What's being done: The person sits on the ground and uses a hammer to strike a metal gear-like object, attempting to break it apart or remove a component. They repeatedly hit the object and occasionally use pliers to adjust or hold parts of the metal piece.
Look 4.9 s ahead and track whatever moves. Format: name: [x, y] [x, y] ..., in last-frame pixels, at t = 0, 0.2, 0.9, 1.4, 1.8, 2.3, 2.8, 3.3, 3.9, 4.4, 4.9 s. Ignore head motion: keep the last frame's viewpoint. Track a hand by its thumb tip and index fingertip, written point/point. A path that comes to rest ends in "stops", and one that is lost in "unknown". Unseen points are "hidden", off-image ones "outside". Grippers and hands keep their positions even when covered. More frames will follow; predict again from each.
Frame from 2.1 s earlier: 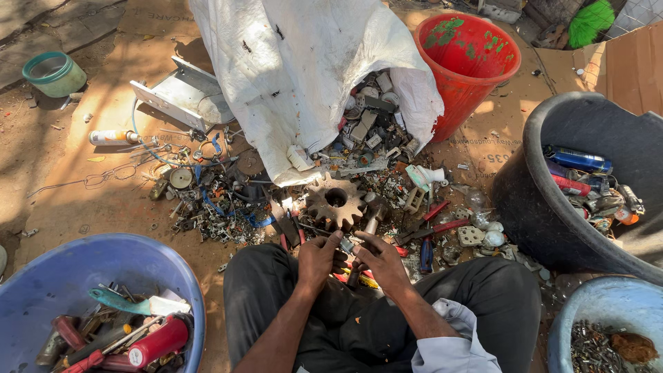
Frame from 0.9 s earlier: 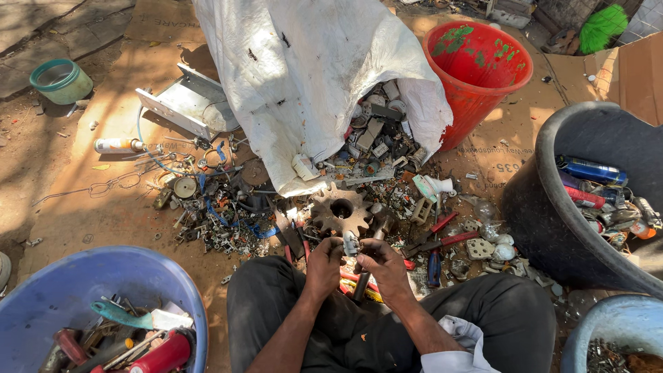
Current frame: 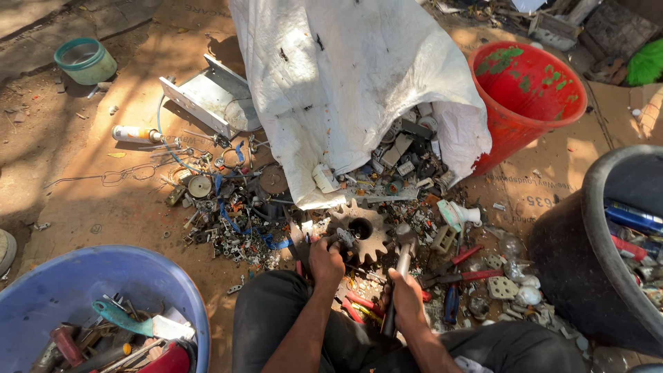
metal hammer with dark handle: [401, 269] [407, 265] [383, 257] [381, 251] [383, 256] stops
right hand: [392, 273]/[393, 283] [400, 277]/[399, 275] [377, 270]/[382, 265] [378, 263]/[376, 265] [378, 264]/[375, 270] [380, 264]/[375, 273] [378, 268]/[375, 278] [378, 262]/[376, 263] [374, 265]/[370, 270] [375, 265]/[371, 269] [376, 262]/[372, 278]

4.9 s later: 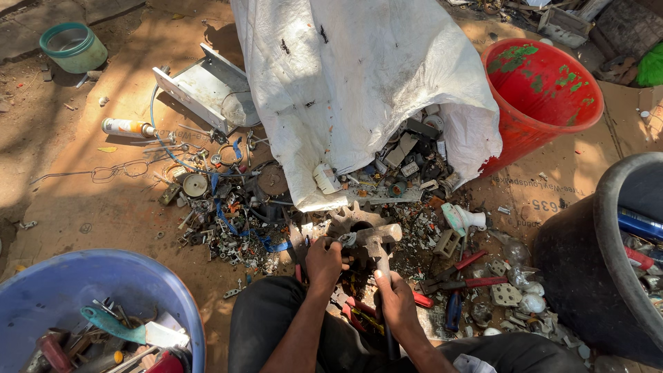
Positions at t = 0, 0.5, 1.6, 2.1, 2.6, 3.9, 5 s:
metal hammer with dark handle: [382, 267] [391, 265] [388, 265] [387, 264] [377, 266] [381, 254] [413, 262]
small round metal component: [347, 239] [349, 243] [352, 244] [353, 243] [345, 242] [346, 240] [329, 246]
left hand: [336, 243]/[338, 241] [341, 251]/[337, 247] [343, 256]/[342, 259] [343, 257]/[341, 257] [343, 257]/[338, 253] [343, 248]/[335, 248] [330, 248]/[329, 246]
right hand: [379, 272]/[375, 288] [387, 273]/[386, 275] [385, 281]/[389, 276] [379, 279]/[388, 275] [371, 279]/[386, 282] [375, 268]/[381, 265] [407, 272]/[405, 283]

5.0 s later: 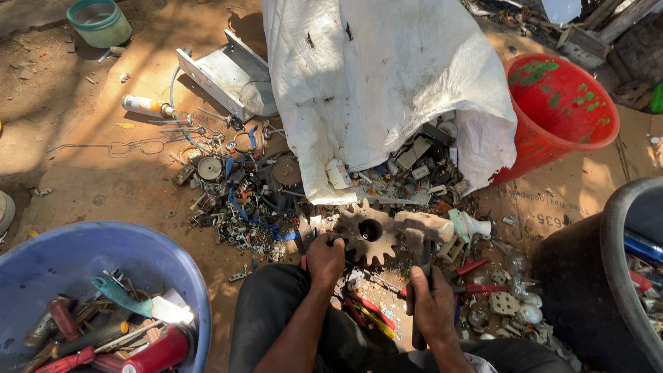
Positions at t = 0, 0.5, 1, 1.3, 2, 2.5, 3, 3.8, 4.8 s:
metal hammer with dark handle: [422, 259] [416, 296] [415, 277] [379, 270] [434, 280] [450, 302] [436, 279] [427, 278] [402, 284]
small round metal component: [338, 238] [356, 272] [354, 248] [353, 247] [356, 249] [356, 244] [355, 248] [350, 243] [366, 250]
left hand: [339, 241]/[338, 239] [356, 280]/[347, 272] [349, 260]/[348, 245] [345, 256]/[344, 233] [344, 262]/[341, 259] [344, 254]/[344, 255] [344, 259]/[341, 254] [351, 244]/[346, 242] [361, 243]/[362, 249]
right hand: [416, 268]/[412, 280] [417, 275]/[413, 288] [410, 282]/[404, 294] [375, 286]/[387, 286] [411, 302]/[415, 282] [420, 310]/[414, 296] [411, 292]/[411, 288] [420, 266]/[423, 275] [394, 283]/[407, 283]

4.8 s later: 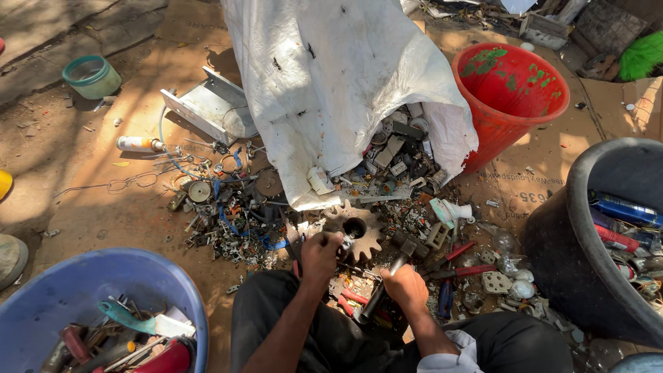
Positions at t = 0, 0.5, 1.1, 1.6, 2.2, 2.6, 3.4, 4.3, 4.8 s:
metal hammer with dark handle: [390, 274] [386, 276] [386, 276] [386, 276] [386, 276] [386, 276] [399, 264] [364, 239] [356, 241]
small round metal component: [345, 241] [360, 268] [334, 259] [336, 257] [335, 252] [335, 247] [339, 235] stops
left hand: [340, 235]/[341, 241] [352, 264]/[351, 256] [326, 256]/[324, 249] [327, 254]/[329, 250] [328, 250]/[329, 247] [329, 241]/[331, 243] [329, 244]/[331, 228] [294, 229]/[303, 230] [298, 228]/[310, 226]
right hand: [381, 273]/[394, 273] [368, 276]/[363, 261] [380, 296]/[378, 280] [386, 331]/[383, 318] outside outside [394, 265]/[405, 266] [367, 258]/[369, 248] [358, 254]/[363, 251]

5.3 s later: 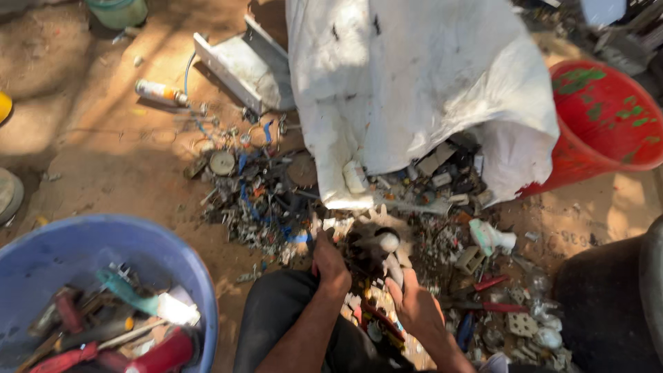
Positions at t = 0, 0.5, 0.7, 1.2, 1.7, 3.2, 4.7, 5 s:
metal hammer with dark handle: [393, 265] [398, 269] [390, 263] [392, 274] [486, 324] [399, 275] [412, 277] [413, 281]
left hand: [316, 231]/[325, 230] [327, 230]/[338, 230] [325, 232]/[332, 239] [321, 234]/[337, 237] [331, 233]/[338, 237] [345, 235]/[354, 246] [356, 243]/[357, 243] [352, 241]/[358, 241]
right hand: [384, 286]/[395, 286] [403, 281]/[410, 273] [386, 281]/[392, 280] [391, 291]/[405, 287] [414, 296]/[423, 286] [388, 288]/[400, 289] [403, 285]/[400, 291] [402, 286]/[402, 298]

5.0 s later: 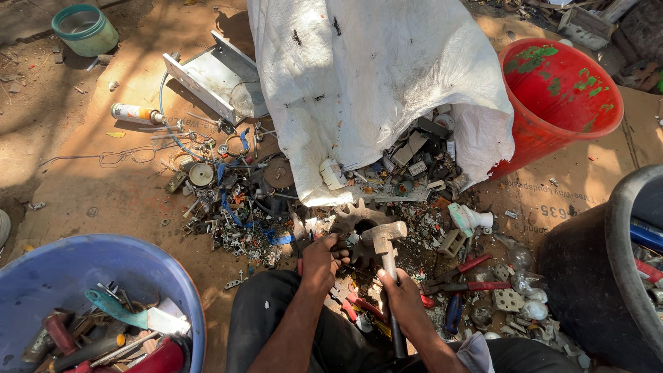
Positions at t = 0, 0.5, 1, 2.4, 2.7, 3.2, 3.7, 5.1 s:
metal hammer with dark handle: [390, 266] [392, 270] [394, 268] [376, 258] [487, 294] [382, 252] [369, 250] [391, 271]
left hand: [332, 236]/[338, 236] [325, 235]/[336, 236] [343, 250]/[343, 233] [343, 248]/[336, 234] [299, 226]/[295, 222] [303, 225]/[301, 222] [302, 223]/[295, 218] [353, 243]/[348, 239]
right hand: [381, 273]/[382, 285] [384, 271]/[386, 289] [383, 271]/[384, 288] [370, 274]/[377, 261] [435, 298]/[425, 284] [374, 263]/[379, 263] [365, 261]/[375, 253] [388, 272]/[403, 257]

